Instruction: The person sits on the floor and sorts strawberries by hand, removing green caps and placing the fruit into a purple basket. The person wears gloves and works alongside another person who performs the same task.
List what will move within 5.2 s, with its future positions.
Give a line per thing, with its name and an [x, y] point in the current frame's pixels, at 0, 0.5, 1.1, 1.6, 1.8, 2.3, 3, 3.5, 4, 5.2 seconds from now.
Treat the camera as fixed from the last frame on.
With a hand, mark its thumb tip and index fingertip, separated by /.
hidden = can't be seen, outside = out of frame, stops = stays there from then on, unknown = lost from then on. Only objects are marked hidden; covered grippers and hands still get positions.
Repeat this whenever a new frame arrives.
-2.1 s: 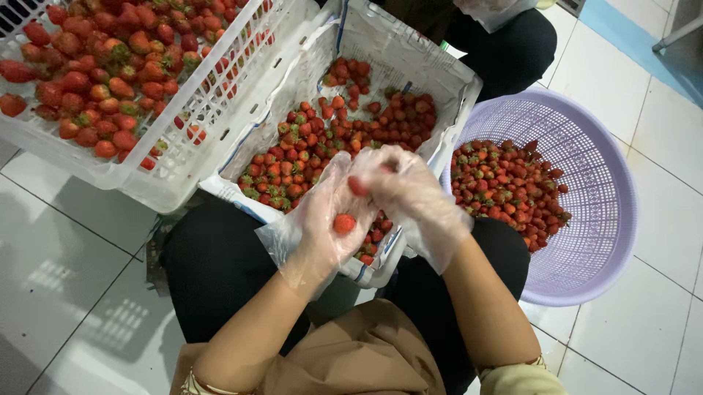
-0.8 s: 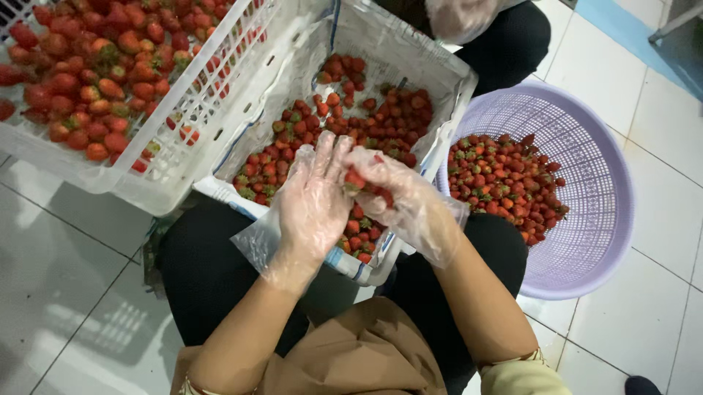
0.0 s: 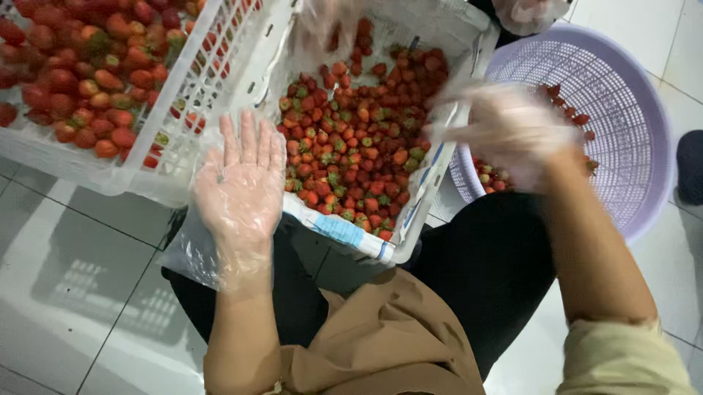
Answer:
handful of strawberries: hidden hidden hidden hidden hidden hidden hidden [357, 141] [351, 162] [324, 167]
left hand: [211, 152]/[227, 115] [199, 163]/[216, 130] [243, 161]/[265, 131] [257, 165]/[280, 138] [253, 163]/[276, 136] [256, 156]/[279, 133] [247, 149]/[270, 125] [256, 144]/[271, 123] [312, 137]/[330, 122] [287, 142]/[301, 119]
right hand: [447, 143]/[453, 117] [320, 168]/[323, 128] [319, 178]/[328, 143] [318, 193]/[331, 169] [320, 203]/[328, 162] [320, 201]/[331, 170] [326, 197]/[322, 174] [349, 161]/[344, 146] [321, 170]/[331, 148] [354, 148]/[360, 134]

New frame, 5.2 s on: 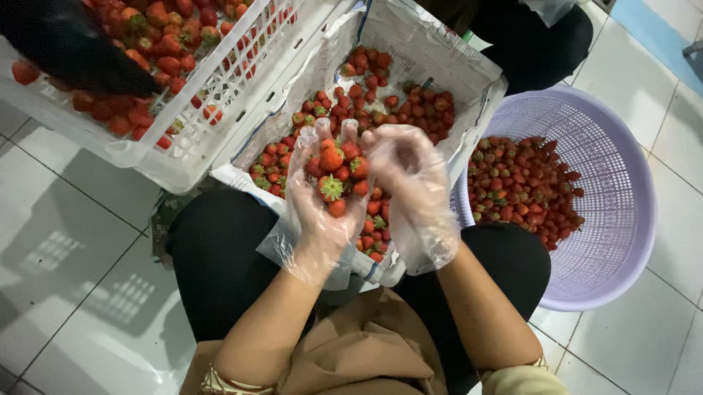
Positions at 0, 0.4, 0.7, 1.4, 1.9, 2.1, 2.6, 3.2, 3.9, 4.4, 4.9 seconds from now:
handful of strawberries: [336, 176] [330, 177] [327, 176] [322, 175] [312, 175] [315, 176] [320, 178] [320, 177] [331, 184] stops
red strawberry: hidden [374, 152] [388, 147] [398, 128] hidden hidden hidden hidden hidden hidden hidden
small orange-red strawberry: [360, 188] [353, 191] [351, 191] [346, 188] [338, 187] [343, 190] [377, 164] [389, 152] hidden hidden hidden
orange-red strawberry: [332, 158] [324, 160] [322, 160] [315, 158] [305, 158] [313, 159] [315, 162] [316, 162] [333, 167] stops
left hand: [305, 147]/[322, 127] [299, 147]/[313, 130] [298, 148]/[315, 127] [285, 147]/[305, 130] [277, 150]/[295, 124] [284, 148]/[301, 126] [290, 151]/[307, 128] [291, 146]/[309, 127] [306, 148]/[331, 131] stops
right hand: [372, 162]/[379, 149] [385, 145]/[384, 142] [404, 132]/[384, 131] [412, 102]/[403, 106] [339, 168]/[328, 143] [344, 207]/[347, 186] [394, 159]/[376, 152] [403, 146]/[378, 148] [349, 195]/[345, 162] [406, 133]/[385, 148] [419, 130]/[390, 149]

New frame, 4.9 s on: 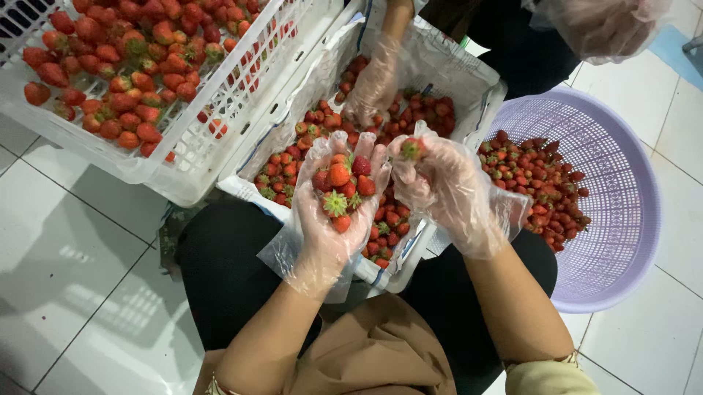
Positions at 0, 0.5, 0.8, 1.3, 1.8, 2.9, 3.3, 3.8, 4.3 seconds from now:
handful of strawberries: [342, 189] [345, 187] [346, 189] [362, 197] [360, 191] [353, 193] [347, 192] stops
small strawberry with green cap: [412, 149] [412, 160] [413, 171] hidden hidden hidden hidden hidden hidden
orange-red strawberry: [339, 173] [341, 173] [345, 174] [368, 175] [383, 155] [419, 145] [415, 142] [421, 154] [429, 172]
left hand: [320, 157]/[337, 140] [315, 154]/[337, 139] [321, 157]/[343, 139] [347, 167]/[365, 159] [340, 158]/[361, 146] [333, 160]/[353, 145] [329, 159]/[349, 145] stops
right hand: [426, 136]/[398, 154] [418, 126]/[401, 148] [407, 136]/[393, 138] [365, 185]/[359, 166] [384, 153]/[377, 163] [438, 116]/[403, 133] [433, 135]/[397, 120] [442, 151]/[413, 130] [462, 139]/[417, 191]

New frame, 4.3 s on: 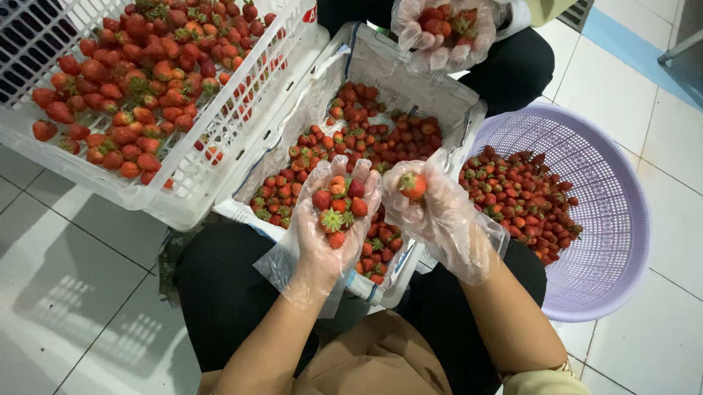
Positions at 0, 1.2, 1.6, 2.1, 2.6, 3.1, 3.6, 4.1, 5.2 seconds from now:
orange-red strawberry: [413, 185] [447, 220] [353, 98] hidden hidden hidden hidden hidden hidden
strawberry with large green cap: hidden hidden hidden hidden [351, 199] [354, 194] [404, 139] [403, 135] [387, 137]
left hand: [320, 176]/[337, 164] [317, 180]/[336, 165] [306, 178]/[324, 162] [318, 180]/[339, 168] [321, 183]/[341, 164] [323, 183]/[350, 161] [319, 180]/[349, 159] stops
right hand: [441, 153]/[404, 204] [483, 203]/[429, 230] [367, 80]/[344, 101] [339, 190]/[334, 179] [360, 189]/[350, 186] [361, 207]/[348, 195] [427, 117]/[387, 159] [427, 122]/[386, 141] [406, 132]/[372, 121]

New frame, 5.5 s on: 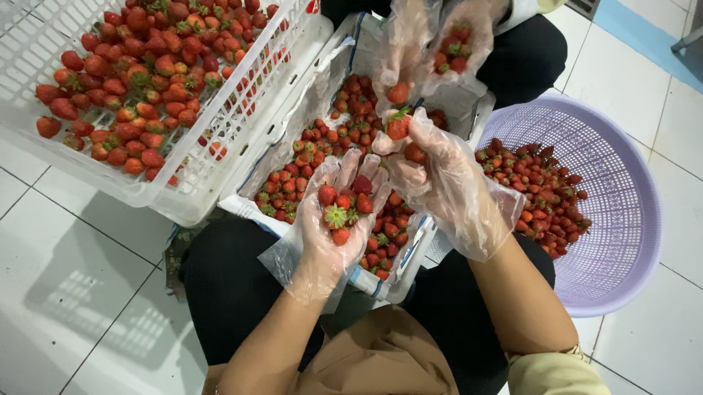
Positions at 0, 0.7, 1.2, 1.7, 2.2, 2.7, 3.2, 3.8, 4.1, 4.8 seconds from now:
strawberry with large green cap: [398, 125] [211, 58] hidden hidden hidden hidden hidden hidden hidden hidden
large red strawberry: hidden hidden [340, 176] [356, 180] [415, 149] [420, 151] [426, 137] [421, 133] [425, 140] [465, 124]
small dark red strawberry: [361, 184] hidden hidden hidden [376, 191] [374, 191] stops
left hand: [322, 171]/[348, 153] [314, 173]/[339, 161] [319, 172]/[340, 155] [338, 168]/[356, 165] [336, 174]/[363, 158] [336, 172]/[365, 159] [333, 175]/[362, 159] [332, 172]/[362, 157] stops
right hand: [416, 117]/[385, 141] [275, 39]/[286, 63] [376, 168]/[365, 166] [364, 190]/[358, 170] [427, 128]/[408, 171] [430, 137]/[416, 181] [445, 120]/[419, 132] [453, 116]/[415, 116] [451, 116]/[413, 118] [477, 108]/[454, 113]

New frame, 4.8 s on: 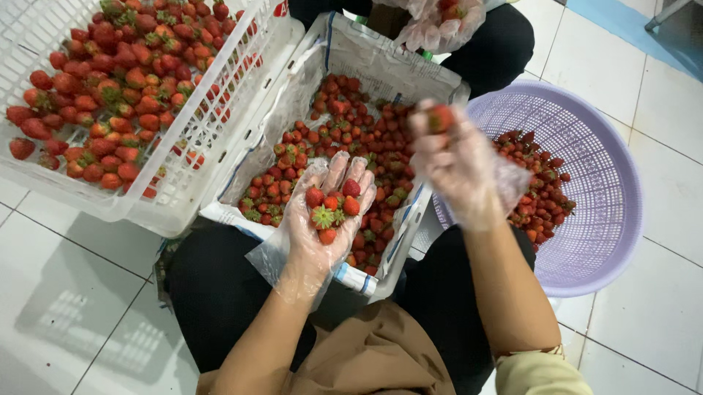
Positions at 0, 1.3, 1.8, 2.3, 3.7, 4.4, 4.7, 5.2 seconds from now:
handful of strawberries: [331, 210] [323, 210] [314, 212] [316, 211] [327, 214] stops
small dark red strawberry: [350, 189] [364, 185] [370, 160] [376, 159] [392, 201] hidden hidden hidden
small red strawberry: hidden hidden [319, 198] [319, 196] [367, 182] [381, 188] hidden hidden
strawberry with star-shaped cap: hidden [325, 214] [312, 220] [311, 219] [323, 221] [332, 220] [332, 215] [360, 198]
left hand: [311, 172]/[340, 157] [305, 178]/[328, 154] [292, 170]/[325, 147] [293, 167]/[325, 146] [311, 173]/[334, 157] [320, 181]/[349, 162] [311, 183]/[345, 160] [311, 171]/[348, 154]
right hand: [450, 101]/[427, 108] [346, 197]/[348, 188] [397, 159]/[373, 139] [397, 149]/[367, 145] [374, 203]/[377, 194] [383, 165]/[378, 184] [328, 228]/[334, 210] [379, 195]/[394, 183]

